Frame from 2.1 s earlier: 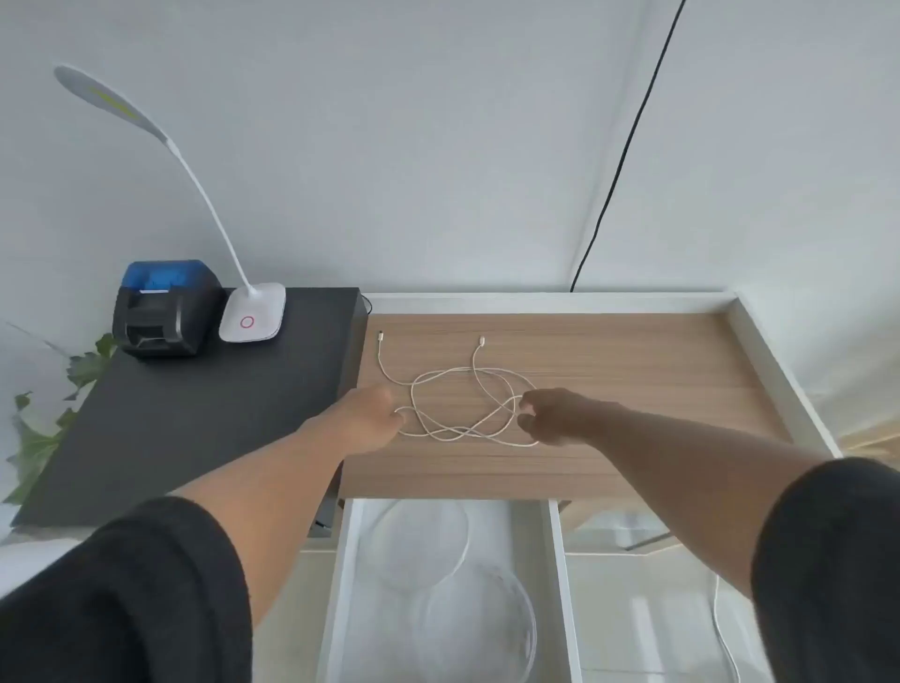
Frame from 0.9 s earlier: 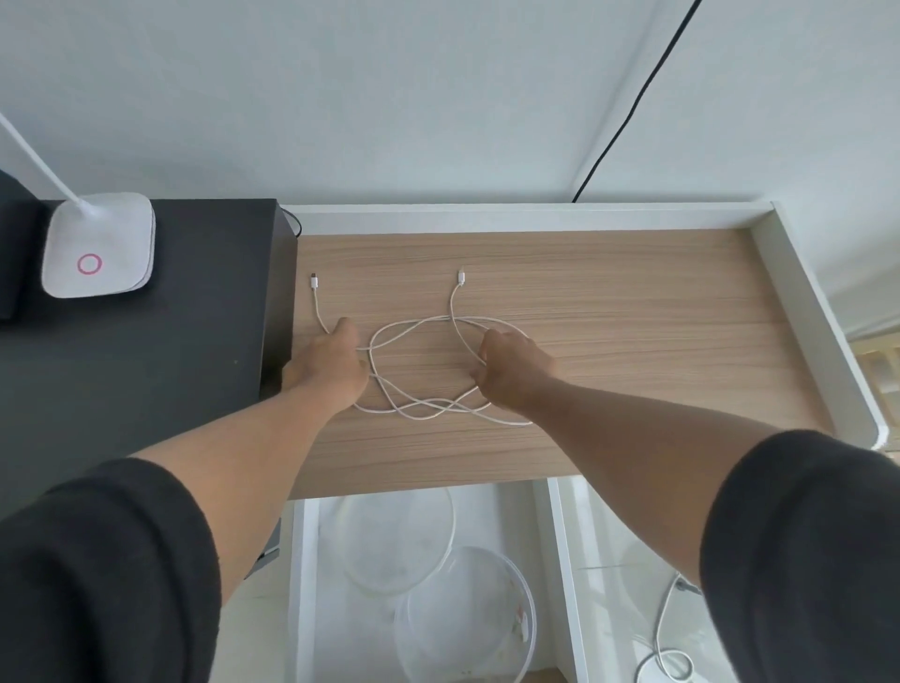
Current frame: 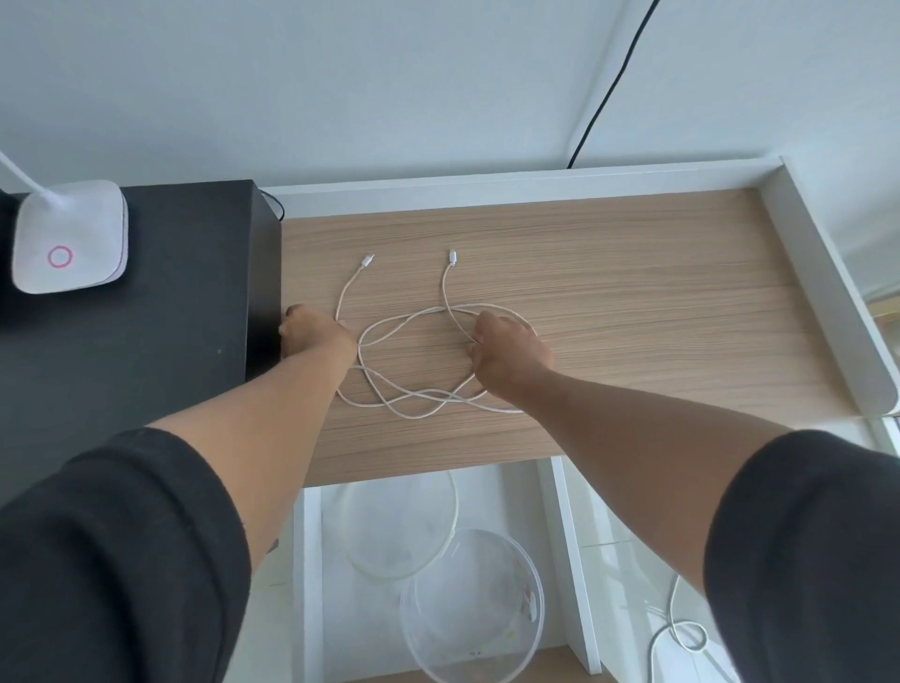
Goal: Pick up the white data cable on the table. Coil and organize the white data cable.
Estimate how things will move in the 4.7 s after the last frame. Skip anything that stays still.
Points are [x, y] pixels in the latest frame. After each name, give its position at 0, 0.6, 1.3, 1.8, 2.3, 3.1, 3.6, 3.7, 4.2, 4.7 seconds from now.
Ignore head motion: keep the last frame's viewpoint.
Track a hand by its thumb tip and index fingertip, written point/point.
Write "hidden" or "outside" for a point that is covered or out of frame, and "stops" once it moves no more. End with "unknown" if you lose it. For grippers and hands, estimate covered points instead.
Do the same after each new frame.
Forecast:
white data cable: [419, 366] [420, 371] [450, 425] [504, 480] hidden hidden hidden hidden hidden hidden
left hand: [335, 330]/[309, 325] [337, 315]/[331, 313] [283, 170]/[294, 186] outside unknown
right hand: [475, 341]/[480, 337] [479, 330]/[491, 335] [555, 224]/[573, 235] outside unknown

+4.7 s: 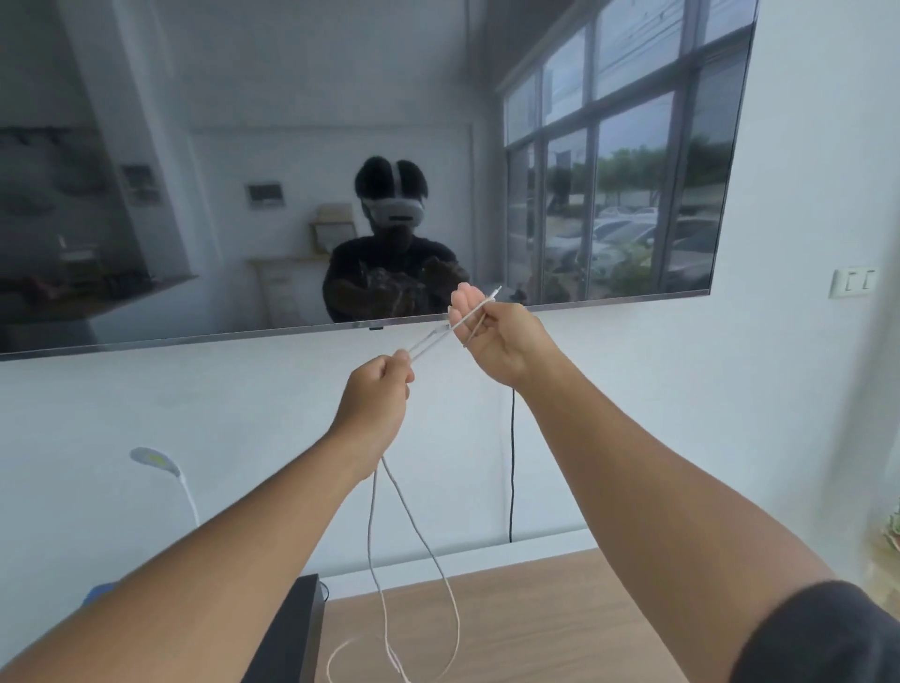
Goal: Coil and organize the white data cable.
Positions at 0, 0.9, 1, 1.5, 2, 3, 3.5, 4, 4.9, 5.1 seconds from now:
white data cable: [398, 479] [401, 462] [399, 459] [388, 491] [400, 507] [429, 484] [444, 489] [445, 501] [404, 499] [408, 458]
left hand: [398, 351]/[407, 383] [426, 301]/[421, 333] [426, 298]/[419, 336] [403, 363]/[398, 399] [405, 381]/[407, 413] [434, 317]/[455, 355] [421, 362]/[440, 402] [424, 390]/[437, 429] [379, 381]/[387, 403] [412, 313]/[417, 350]
right hand: [480, 307]/[458, 290] [452, 380]/[442, 397] [466, 378]/[456, 390] [464, 322]/[442, 320] [475, 303]/[468, 309] [504, 334]/[464, 330] [525, 313]/[492, 302] [523, 308]/[481, 292] [475, 349]/[463, 384] [432, 413]/[426, 452]

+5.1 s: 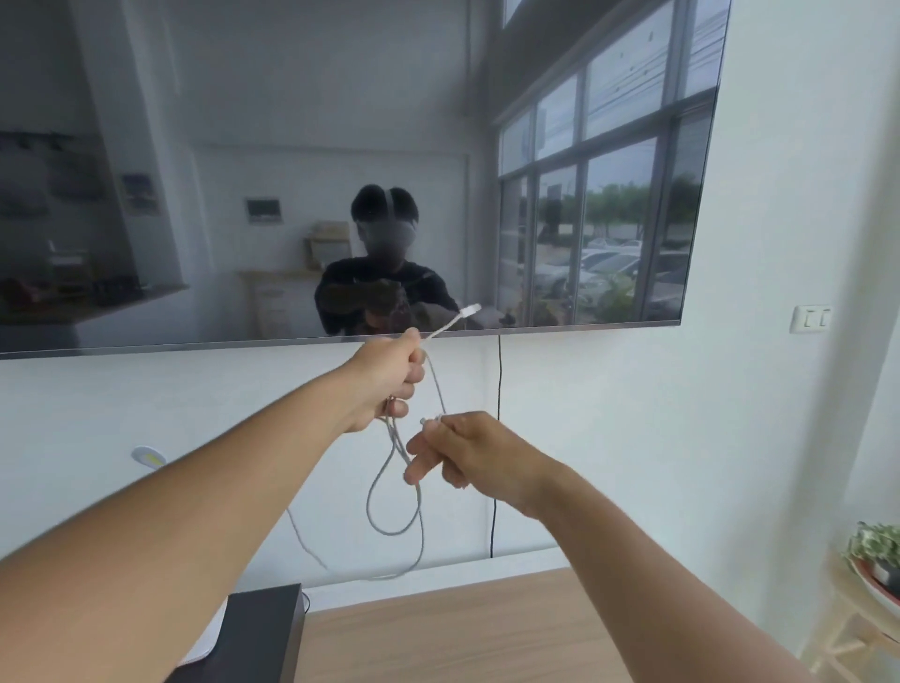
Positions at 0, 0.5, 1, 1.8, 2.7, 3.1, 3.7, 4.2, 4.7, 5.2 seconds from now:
white data cable: [402, 458] [411, 494] [401, 483] [406, 456] [391, 462] [411, 435] [435, 476] [410, 408] [419, 368] [415, 376]
left hand: [411, 328]/[414, 361] [409, 380]/[409, 416] [375, 430]/[371, 448] [407, 334]/[413, 368] [350, 401]/[370, 427] [298, 421]/[317, 421] [423, 441]/[438, 460] [395, 436]/[406, 455] [364, 398]/[366, 413] [351, 323]/[354, 331]
right hand: [426, 418]/[419, 453] [472, 402]/[450, 404] [477, 355]/[468, 363] [428, 423]/[410, 421] [456, 365]/[444, 354] [459, 359]/[445, 342] [446, 341]/[430, 336] [481, 294]/[473, 284] [526, 277]/[516, 268] [449, 341]/[439, 354]

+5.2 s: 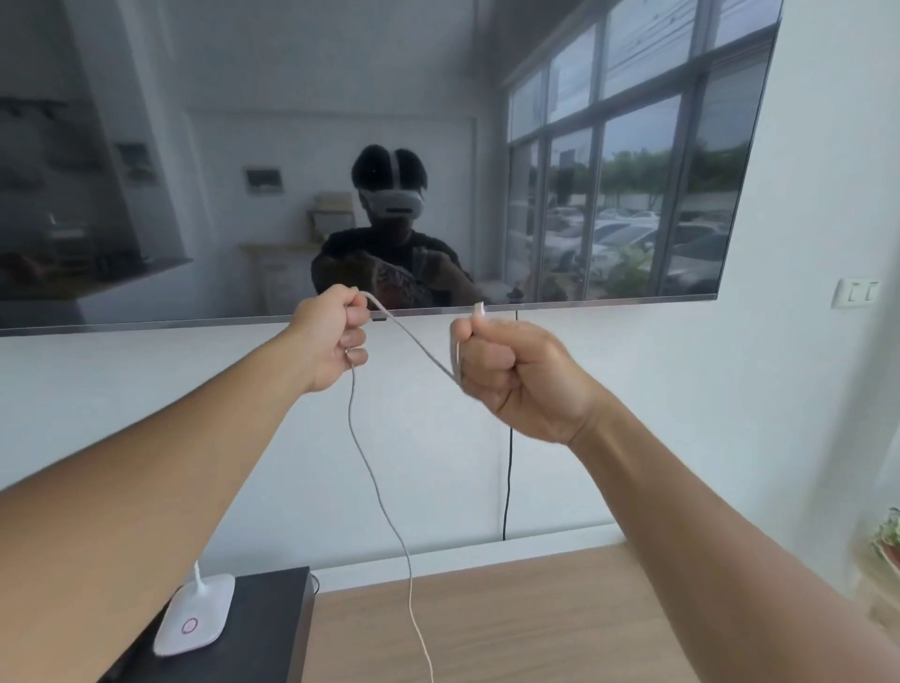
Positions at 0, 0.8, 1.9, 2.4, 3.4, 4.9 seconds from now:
white data cable: [429, 359] [429, 366] [444, 359] [496, 327] [473, 371] [503, 370]
left hand: [354, 298]/[358, 307] [381, 334]/[388, 369] [416, 308]/[408, 340] [463, 271]/[452, 320] [426, 379]/[417, 402] [455, 423]/[447, 460]
right hand: [470, 319]/[458, 335] [457, 318]/[414, 360] [449, 346]/[398, 350] [511, 285]/[444, 304] [475, 336]/[453, 340] [532, 314]/[453, 339]

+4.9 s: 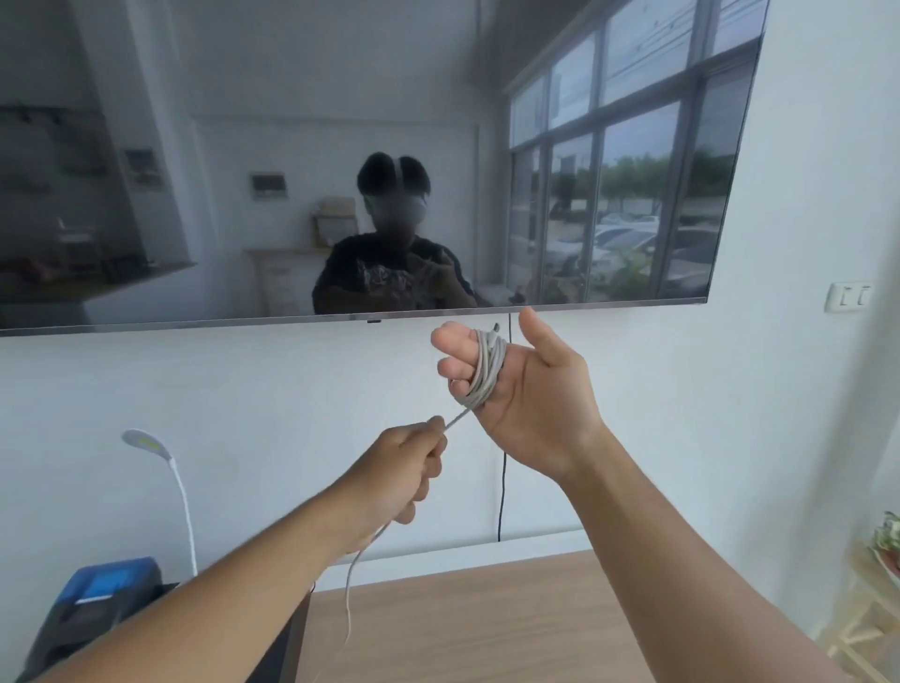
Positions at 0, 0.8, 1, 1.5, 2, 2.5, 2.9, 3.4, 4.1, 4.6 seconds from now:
white data cable: [485, 369] [462, 372] [483, 349] [467, 425] [513, 372] [491, 427] [470, 434] [443, 450] [440, 431] [443, 399]
left hand: [440, 420]/[432, 455] [388, 347]/[401, 394] [444, 425]/[443, 477] [477, 333]/[452, 380] [456, 448]/[453, 492] [472, 381]/[440, 422] [437, 397]/[420, 442] [426, 413]/[414, 430] [423, 396]/[430, 412] [438, 371]/[446, 411]
right hand: [513, 315]/[436, 338] [525, 302]/[408, 343] [559, 285]/[438, 304] [511, 339]/[410, 417] [575, 303]/[467, 331] [479, 376]/[435, 402] [452, 433]/[425, 438] [434, 429]/[418, 447] [462, 361]/[433, 450] [459, 329]/[456, 420]

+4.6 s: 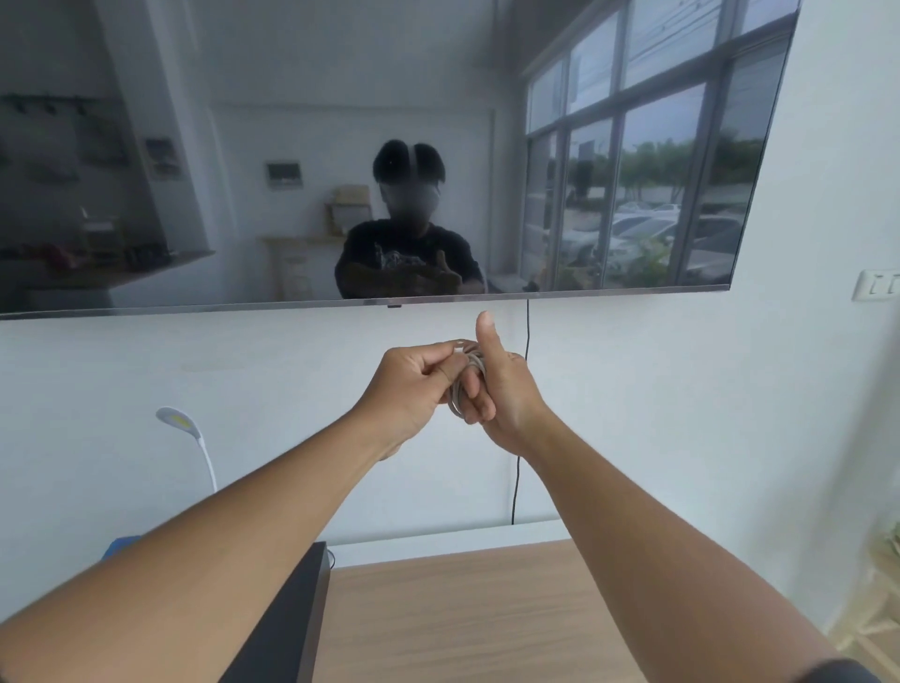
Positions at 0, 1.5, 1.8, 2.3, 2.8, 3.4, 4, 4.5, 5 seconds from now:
white data cable: [467, 380] [484, 391] [474, 407] [456, 394] [454, 385] [460, 374] [463, 368] [465, 373] [478, 365]
left hand: [462, 353]/[471, 392] [468, 362]/[485, 371] [454, 377]/[476, 398] [441, 358]/[461, 371] [438, 361]/[451, 364] [439, 350]/[435, 372] [444, 345]/[466, 372] [445, 353]/[452, 381] [470, 350]/[474, 365]
right hand: [483, 312]/[480, 401] [500, 357]/[482, 390] [486, 383]/[481, 405] [470, 372]/[463, 393] [470, 359]/[458, 384] [477, 348]/[459, 367] [483, 342]/[464, 359] [481, 350]/[473, 349] [496, 341]/[473, 349]

